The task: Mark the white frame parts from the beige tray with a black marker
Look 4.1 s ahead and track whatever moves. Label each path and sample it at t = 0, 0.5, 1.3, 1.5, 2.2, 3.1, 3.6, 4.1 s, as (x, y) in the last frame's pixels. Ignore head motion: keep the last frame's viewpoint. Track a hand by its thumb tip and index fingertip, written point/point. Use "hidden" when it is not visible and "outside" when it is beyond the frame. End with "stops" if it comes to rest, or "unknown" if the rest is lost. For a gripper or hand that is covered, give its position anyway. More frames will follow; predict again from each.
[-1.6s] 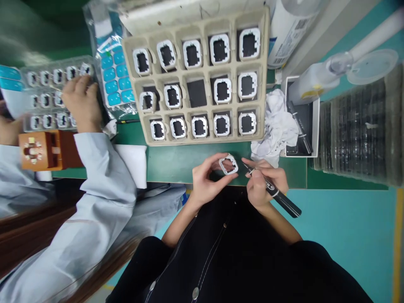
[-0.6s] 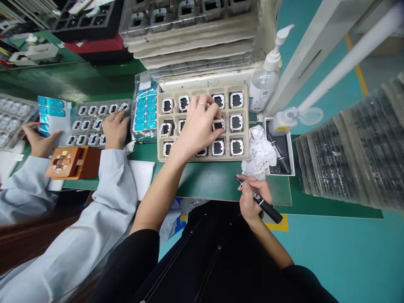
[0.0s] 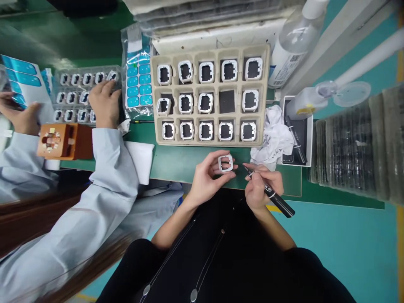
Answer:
black marker: (273, 196) (261, 192) (257, 197) (257, 197) (258, 197) (263, 195) (268, 199) (275, 199)
white frame part: (225, 163) (230, 167) (232, 168) (231, 168) (231, 168) (231, 166) (231, 169) (225, 127)
left hand: (238, 177)/(228, 155) (236, 173)/(231, 161) (234, 173)/(232, 162) (234, 173)/(231, 163) (234, 174)/(233, 163) (241, 177)/(230, 159) (240, 176)/(232, 162) (231, 141)/(224, 113)
right hand: (253, 174)/(256, 177) (239, 169)/(239, 172) (236, 171)/(236, 171) (236, 172)/(235, 172) (237, 170)/(236, 172) (238, 174)/(243, 171) (244, 179)/(249, 176) (255, 174)/(257, 177)

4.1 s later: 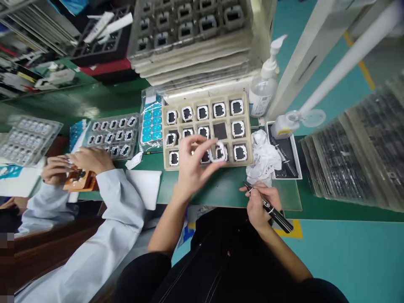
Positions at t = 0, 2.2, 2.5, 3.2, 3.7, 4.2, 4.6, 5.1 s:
black marker: (273, 212) (262, 202) (260, 204) (256, 203) (254, 205) (252, 207) (254, 204) (261, 206)
white frame part: (218, 151) (219, 130) stops
white frame part: (238, 129) (230, 182) stops
left hand: (225, 161)/(216, 141) (239, 189)/(236, 175) (236, 189)/(231, 177) (233, 187)/(231, 177) (233, 187)/(231, 178) (233, 188)/(231, 178) (234, 188)/(231, 179) (236, 190)/(229, 177)
right hand: (251, 189)/(254, 192) (239, 182)/(245, 184) (236, 184)/(240, 188) (234, 184)/(235, 186) (233, 184)/(234, 188) (233, 185)/(232, 188) (234, 184)/(232, 188) (237, 187)/(238, 190)

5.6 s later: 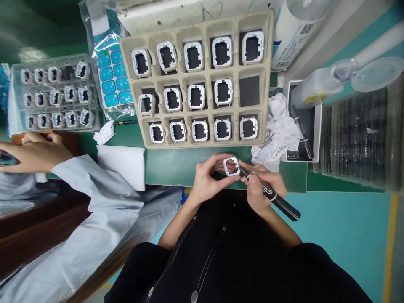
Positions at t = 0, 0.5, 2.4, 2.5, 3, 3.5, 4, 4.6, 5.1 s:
black marker: (276, 199) (289, 205) hidden (275, 198) (261, 196) (260, 196) (257, 198) (257, 197) (268, 197)
white frame part: (231, 167) (252, 145) (250, 89) stops
white frame part: (141, 62) (141, 62) (213, 165) (219, 166) (229, 165) stops
left hand: (243, 179)/(233, 157) (257, 159)/(259, 127) (232, 179)/(220, 147) (236, 175)/(224, 154) (233, 169)/(233, 159) (233, 170)/(234, 160) (232, 169)/(234, 161) (231, 170)/(233, 162) (242, 177)/(231, 157)
right hand: (248, 175)/(252, 177) (268, 176)/(269, 178) unknown

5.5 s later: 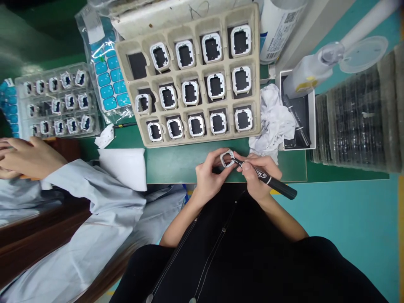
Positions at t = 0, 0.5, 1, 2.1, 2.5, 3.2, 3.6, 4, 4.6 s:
black marker: (272, 182) (284, 179) (280, 177) (285, 184) (268, 181) (262, 179) (262, 182) stops
white frame part: (227, 158) (205, 155) (140, 62) (136, 64) stops
white frame part: (160, 56) (160, 56) (160, 56) (204, 142) (229, 157) stops
left hand: (237, 164)/(227, 151) (218, 163)/(201, 138) (152, 64)/(135, 38) (220, 157)/(204, 128) (239, 166)/(230, 149) (237, 165)/(234, 152) (234, 165)/(234, 153) stops
right hand: (241, 163)/(244, 165) (255, 159)/(256, 163) (251, 159)/(252, 165) (257, 160)/(258, 165) (241, 161)/(243, 165) (238, 160)/(239, 163) stops

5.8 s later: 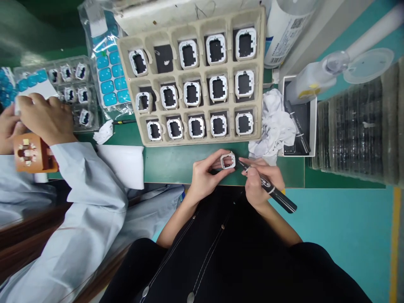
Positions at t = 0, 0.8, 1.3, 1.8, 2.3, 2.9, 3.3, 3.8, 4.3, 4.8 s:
black marker: (273, 191) (278, 191) (277, 190) (279, 193) (265, 187) (265, 187) (260, 192) (262, 192) (266, 191) (269, 191)
white frame part: (228, 161) (165, 55) (164, 59) (162, 62) stops
white frame part: (188, 54) (188, 54) (190, 53) (225, 166) (232, 162) stops
left hand: (237, 173)/(230, 154) (189, 68)/(174, 43) (198, 70)/(190, 57) (237, 177)/(225, 153) (240, 170)/(233, 154) (235, 168)/(235, 156) (234, 167)/(236, 158) (235, 168)/(236, 159) (241, 173)/(234, 156) (240, 172)/(234, 156)
right hand: (247, 169)/(251, 170) (254, 166)/(257, 168) (254, 165)/(256, 168) (254, 166)/(256, 168) (241, 164)/(242, 168) (241, 164)/(240, 169) (239, 167)/(237, 171) (240, 166)/(239, 172) (242, 168)/(242, 172) (243, 168)/(245, 171)

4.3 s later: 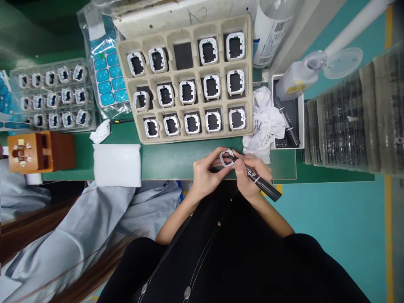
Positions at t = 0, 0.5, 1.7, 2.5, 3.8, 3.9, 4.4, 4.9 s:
black marker: (259, 181) (263, 181) (269, 182) (270, 184) (257, 179) (257, 178) (251, 182) (254, 182)
white frame part: (227, 157) (227, 156) (156, 41) (184, 58) stops
white frame part: (208, 51) (208, 51) (208, 51) (201, 111) (228, 156) stops
left hand: (236, 166)/(229, 150) (235, 164)/(229, 150) (201, 60)/(187, 24) (208, 103)/(199, 96) (230, 162)/(229, 150) stops
right hand: (237, 160)/(236, 164) (238, 161)/(240, 163) (247, 159)/(250, 164) (248, 162)/(250, 165) (234, 158)/(235, 161) (234, 158)/(235, 161) stops

